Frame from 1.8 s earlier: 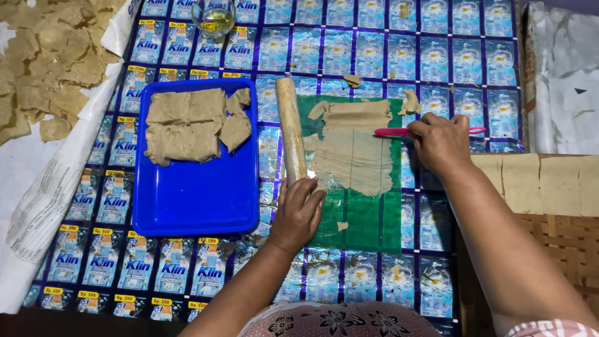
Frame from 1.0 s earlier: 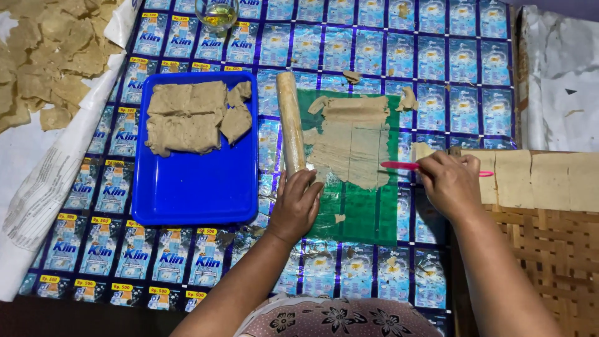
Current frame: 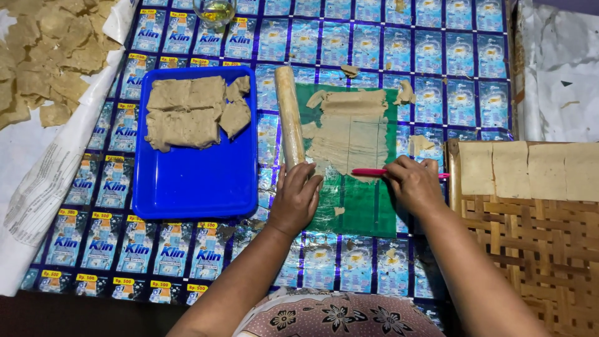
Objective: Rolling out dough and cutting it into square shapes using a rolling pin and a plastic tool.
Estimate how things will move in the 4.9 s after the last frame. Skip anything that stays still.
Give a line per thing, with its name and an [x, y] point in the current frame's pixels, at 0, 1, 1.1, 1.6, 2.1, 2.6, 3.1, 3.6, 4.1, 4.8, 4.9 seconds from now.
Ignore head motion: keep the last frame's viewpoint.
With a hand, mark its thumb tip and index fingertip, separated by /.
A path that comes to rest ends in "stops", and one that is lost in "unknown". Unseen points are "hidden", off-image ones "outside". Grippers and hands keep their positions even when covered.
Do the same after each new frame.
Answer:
pink plastic spatula: [397, 174] [411, 199] [410, 187] [417, 137] [399, 121] [391, 119] [394, 104] [416, 138] [401, 146] [412, 163] [412, 164]
thin ragged dough sheet: [347, 134] [347, 134] [347, 134] [347, 134] [347, 134] [347, 134] [335, 124] [339, 119] stops
cut dough rectangle: [363, 146] [363, 146] [363, 146] [363, 146] [363, 146] [363, 146] [363, 146] [363, 146] [365, 148] [353, 163] [352, 168]
left hand: [316, 190]/[320, 178] [316, 193]/[320, 179] [316, 193]/[320, 179] [317, 192]/[320, 180] [317, 193]/[321, 180] [316, 190]/[320, 178] [317, 191]/[322, 178] [330, 179]/[324, 167] [332, 141]/[348, 143] [322, 152]/[345, 155] [323, 156]/[343, 161]
right hand: [387, 176]/[388, 171] [400, 194]/[396, 179] [398, 183]/[395, 169] [410, 131]/[401, 121] [391, 121]/[396, 116] [380, 121]/[385, 117] [384, 104]/[385, 101] [404, 128]/[415, 128] [386, 144]/[396, 142] [410, 168]/[416, 161] [409, 173]/[417, 162]

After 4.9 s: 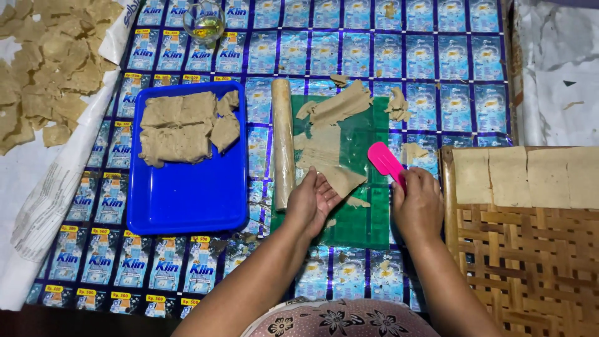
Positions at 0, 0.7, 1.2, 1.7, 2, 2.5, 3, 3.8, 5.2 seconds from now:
pink plastic spatula: [400, 175] [407, 177] [407, 177] [407, 177] [407, 177] [407, 177] [410, 174] [392, 191] [350, 92]
cut dough rectangle: [343, 179] [392, 227] [460, 234] [471, 231] [471, 229] [473, 228] [478, 216] stops
left hand: [313, 168]/[334, 172] [385, 215]/[393, 207] [460, 213]/[469, 201] [481, 209]/[487, 190] [479, 203]/[479, 197] [482, 204]/[477, 202] [453, 211]/[455, 188] [303, 201]/[301, 186] [322, 108]/[322, 93]
right hand: [397, 184]/[405, 173] [419, 235]/[400, 228] [464, 253]/[468, 245] [475, 253]/[481, 243] [474, 253]/[485, 239] [487, 270]/[490, 257] [472, 250]/[473, 239] [386, 197]/[381, 183] [350, 101]/[339, 85]

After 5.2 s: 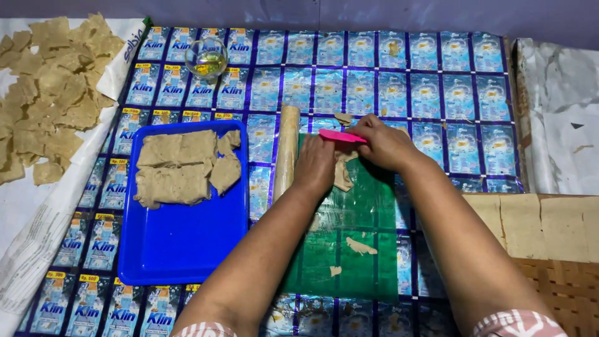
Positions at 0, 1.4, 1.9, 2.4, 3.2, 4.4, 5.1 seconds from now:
pink plastic spatula: [360, 139] [335, 268] stops
wooden rolling pin: [285, 164] [353, 173] [352, 162] [348, 165] [354, 177] [352, 175] [350, 200]
left hand: [333, 155]/[333, 141] [308, 210]/[311, 171] [332, 151]/[324, 155] [317, 149]/[312, 137] [322, 159]/[316, 131] [321, 161]/[313, 131] [314, 184]/[307, 154]
right hand: [361, 149]/[349, 133] [398, 178]/[399, 164] [377, 142]/[382, 150] [376, 147]/[379, 131] [377, 153]/[395, 124] [376, 163]/[389, 134] [381, 183]/[399, 159]

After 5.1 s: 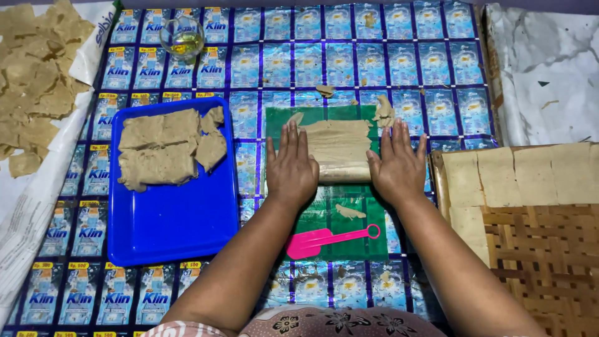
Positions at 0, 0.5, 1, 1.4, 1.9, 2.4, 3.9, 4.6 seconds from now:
wooden rolling pin: [343, 172] [343, 160] [342, 155] [346, 171] [344, 180] [341, 148] [343, 206] [343, 194]
left hand: [309, 158]/[300, 129] [309, 129]/[302, 103] [307, 129]/[297, 96] [317, 160]/[308, 136] [320, 179]/[310, 153] [307, 110]/[293, 81] [315, 216]/[316, 188] [319, 207]/[311, 177]
right hand: [371, 152]/[387, 129] [370, 128]/[375, 105] [364, 119]/[373, 92] [371, 154]/[383, 127] [372, 171]/[389, 144] [361, 106]/[373, 82] [376, 223]/[375, 194] [369, 196]/[377, 169]

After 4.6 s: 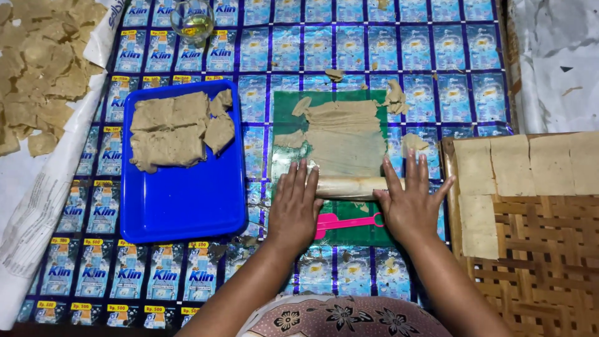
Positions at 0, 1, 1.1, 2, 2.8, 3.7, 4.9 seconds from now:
wooden rolling pin: [348, 187] [341, 134] [341, 141] [340, 165] [339, 142] [344, 131] [353, 183]
left hand: [322, 200]/[315, 168] [310, 78]/[288, 49] [307, 96]/[288, 65] [316, 166]/[300, 133] [308, 127]/[300, 95] [319, 100]/[309, 74] [328, 181]/[320, 152]
right hand: [376, 190]/[386, 160] [369, 73]/[382, 52] [365, 90]/[378, 64] [363, 161]/[386, 128] [361, 121]/[366, 92] [355, 95]/[370, 68] [378, 180]/[393, 149]

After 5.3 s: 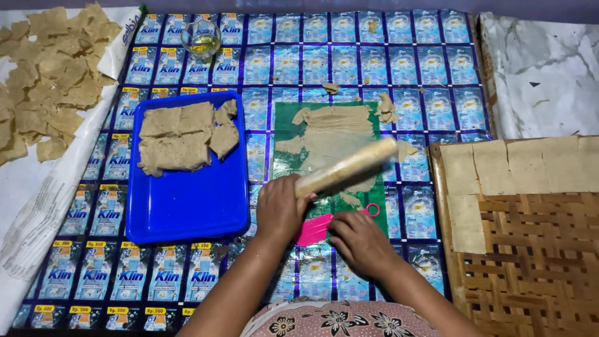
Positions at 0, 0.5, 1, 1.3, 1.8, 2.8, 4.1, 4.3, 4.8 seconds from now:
pink plastic spatula: [331, 223] [343, 242] [424, 136] [420, 126] [396, 126] [385, 198] [372, 179] [372, 165] [360, 210]
wooden rolling pin: [339, 170] [265, 139] [270, 136] stops
left hand: [314, 197]/[298, 177] [287, 182]/[251, 161] [289, 181]/[261, 160] stops
right hand: [334, 235]/[333, 222] [346, 248]/[326, 227] [401, 141]/[409, 136] [403, 129]/[404, 126] [381, 128]/[383, 127] [382, 188]/[393, 187] [369, 165]/[379, 163] [370, 153]/[379, 149] [356, 197]/[366, 189]

